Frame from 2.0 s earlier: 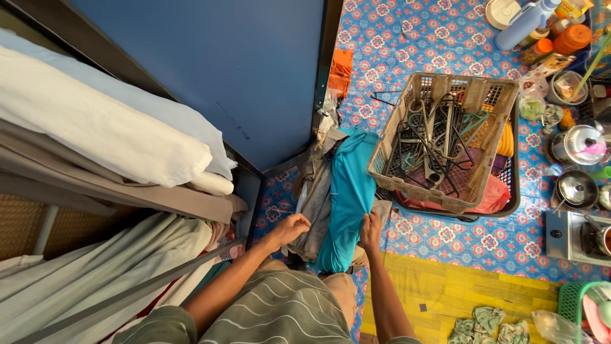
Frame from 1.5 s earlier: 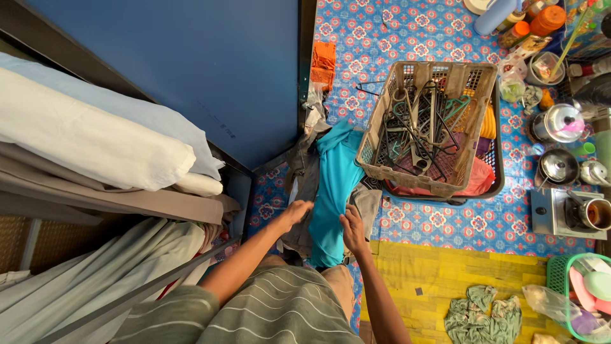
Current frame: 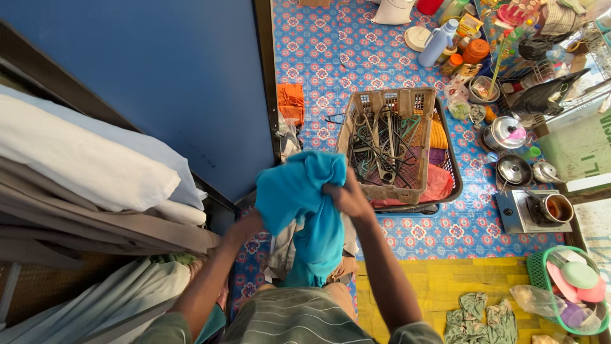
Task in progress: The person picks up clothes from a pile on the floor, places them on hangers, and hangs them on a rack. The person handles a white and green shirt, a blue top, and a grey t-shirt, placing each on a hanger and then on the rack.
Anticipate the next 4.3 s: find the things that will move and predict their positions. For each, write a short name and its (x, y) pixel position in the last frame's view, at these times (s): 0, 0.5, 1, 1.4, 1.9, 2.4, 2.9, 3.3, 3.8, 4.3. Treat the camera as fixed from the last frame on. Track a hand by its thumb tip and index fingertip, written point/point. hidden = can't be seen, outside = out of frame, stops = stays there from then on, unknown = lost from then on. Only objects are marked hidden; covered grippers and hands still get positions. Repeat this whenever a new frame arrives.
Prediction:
turquoise blue ruffled top: (307, 205) (309, 137) (305, 192) (303, 184) (321, 200) (343, 201) (339, 207) (314, 203) (306, 178) (340, 185)
left hand: (280, 217)/(290, 203) (255, 92)/(264, 78) (232, 92)/(243, 96) (219, 87)/(254, 98) (271, 121)/(303, 126) (147, 221)/(159, 203) (256, 202)/(232, 202) (309, 155)/(301, 158) (251, 124)/(247, 147) (266, 188)/(267, 189)
right hand: (325, 190)/(316, 169) (366, 144)/(369, 116) (367, 213)/(366, 205) (355, 236)/(362, 237) (322, 224)/(308, 196) (367, 165)/(368, 157) (356, 161)/(371, 149) (335, 181)/(331, 141) (359, 156)/(360, 153) (394, 144)/(390, 134)

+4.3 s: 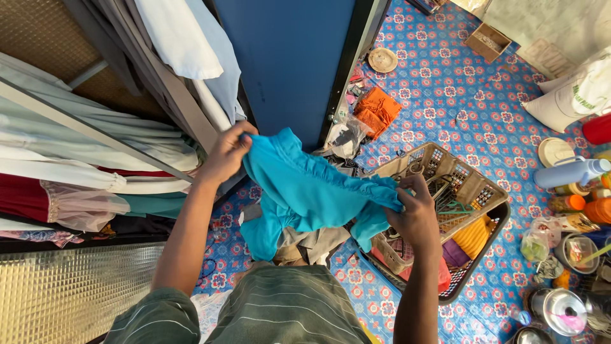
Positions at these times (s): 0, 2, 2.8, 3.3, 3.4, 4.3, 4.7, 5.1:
turquoise blue ruffled top: (310, 189) (336, 116) (311, 151) (325, 170) (324, 177) (335, 210) (332, 223) (348, 217)
left hand: (254, 135)/(257, 138) (298, 27)/outside (279, 95)/(275, 72) (278, 132)/(273, 124) (285, 132)/(280, 130) (323, 179)/(319, 179) (343, 182)/(331, 185) (355, 183)/(342, 187)
right hand: (384, 203)/(389, 192) (439, 112)/(469, 61) (430, 155)/(433, 135) (446, 150)/(450, 142) (425, 162)/(430, 155) (397, 181)/(413, 162) (373, 186)/(378, 177) (404, 226)/(422, 217)

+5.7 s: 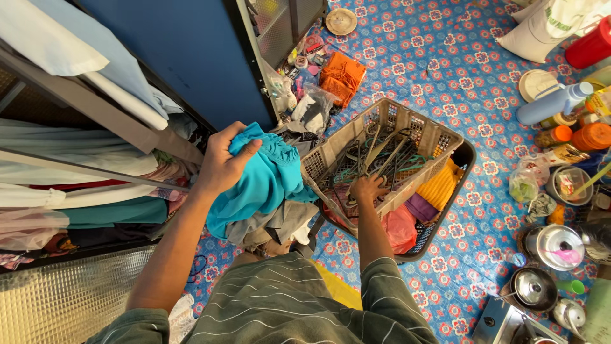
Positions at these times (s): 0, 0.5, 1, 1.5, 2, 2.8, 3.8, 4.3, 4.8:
turquoise blue ruffled top: (258, 180) (258, 171) (261, 171) (264, 166) (268, 169) (257, 176) (127, 155) (145, 148) (166, 134)
black plastic hanger: hidden hidden hidden hidden (382, 180) (420, 134) (232, 122) (238, 106) (268, 68)
left hand: (261, 140)/(255, 144) (245, 125)/(237, 133) (253, 125)/(245, 135) (249, 131)/(242, 138) (256, 137)/(250, 142) (254, 136)/(248, 143) (86, 83)/(99, 74) (88, 82)/(82, 83) (129, 72)/(115, 61)
right hand: (358, 183)/(366, 180) (385, 155)/(384, 161) (370, 161)/(368, 168) (383, 162)/(395, 168) (381, 168)/(389, 171) (418, 150)/(402, 159) (224, 155)/(234, 148) (228, 136)/(230, 129) (255, 116)/(262, 113)

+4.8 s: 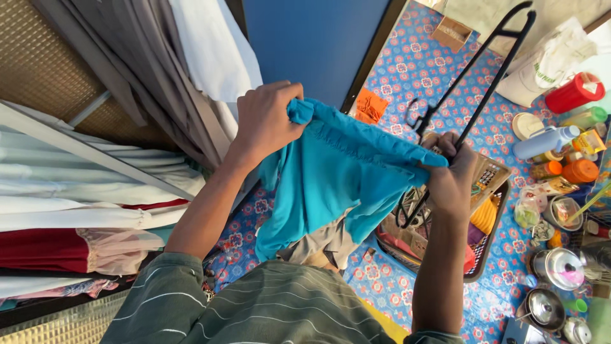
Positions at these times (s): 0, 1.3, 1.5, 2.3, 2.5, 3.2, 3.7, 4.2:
turquoise blue ruffled top: (334, 172) (335, 187) (319, 182) (272, 168) (274, 179) (293, 177) (281, 151) (277, 147)
black plastic hanger: (453, 119) (434, 168) (392, 175) (344, 169) (342, 169) (361, 170) (322, 117) (313, 96)
left hand: (301, 115)/(295, 105) (329, 124)/(347, 85) (316, 124)/(336, 83) (297, 148)/(316, 118) (304, 152)/(308, 136) (327, 123)/(331, 118) (291, 64)/(293, 69) (253, 63)/(253, 64)
right hand: (425, 157)/(444, 156) (420, 184)/(405, 191) (358, 187)/(358, 191) (312, 153)/(317, 144) (316, 156)/(319, 150) (316, 160)/(321, 151) (327, 181)/(336, 178) (357, 157)/(359, 146)

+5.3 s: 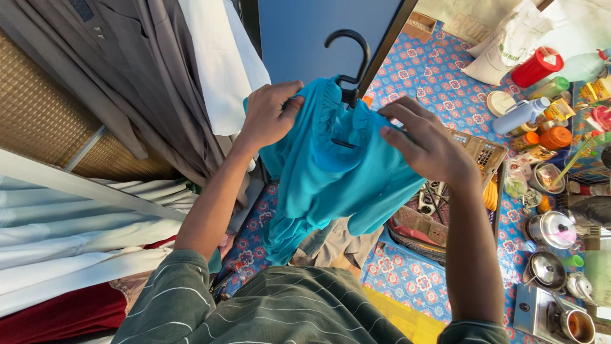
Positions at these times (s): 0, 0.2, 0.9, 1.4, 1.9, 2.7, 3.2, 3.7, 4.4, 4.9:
turquoise blue ruffled top: (329, 172) (332, 176) (329, 169) (333, 167) (329, 168) (330, 143) (335, 143) (371, 115) (338, 168) (333, 167)
black plastic hanger: (348, 100) (354, 97) (381, 87) (376, 93) (373, 91) (375, 35) (393, 26) (417, 27) (393, 69) (368, 71)
left hand: (303, 97)/(304, 86) (307, 95)/(308, 86) (342, 94)/(335, 89) (311, 97)/(311, 92) (314, 92)/(307, 96) (301, 40)/(290, 40) (307, 57)/(292, 25) (302, 132)/(268, 111) (318, 69)/(310, 65) (298, 67)/(291, 68)
right hand: (384, 127)/(381, 116) (387, 129)/(390, 115) (397, 114)/(401, 101) (416, 119)/(420, 115) (416, 124)/(420, 111) (445, 81)/(453, 73) (441, 74)/(448, 82) (512, 56)/(508, 71) (443, 110)/(449, 114) (438, 126)/(443, 115)

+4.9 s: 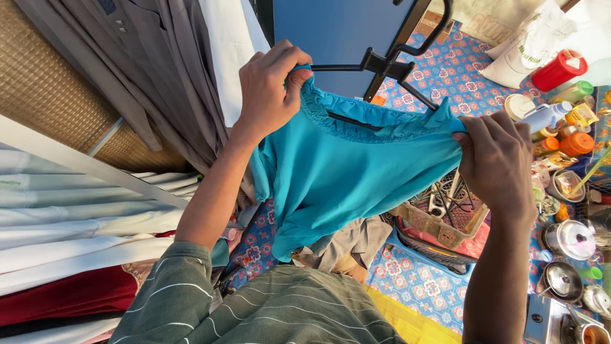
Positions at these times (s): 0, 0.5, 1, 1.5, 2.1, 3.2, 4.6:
turquoise blue ruffled top: (344, 167) (337, 171) (337, 181) (361, 183) (410, 189) (351, 179) (356, 170)
black plastic hanger: (384, 72) (393, 72) (374, 96) (392, 103) (426, 112) (380, 83) (397, 78)
left hand: (313, 66)/(306, 66) (307, 68)/(306, 54) (308, 100)/(306, 96) (322, 106)/(321, 106) (367, 123)/(361, 118) (294, 93)/(286, 91) (310, 164)/(270, 145)
right hand: (453, 131)/(459, 120) (436, 108)/(441, 109) (418, 126)/(420, 124) (444, 137)/(450, 129) (481, 139)/(486, 134) (423, 119)/(435, 113) (439, 128)/(437, 141)

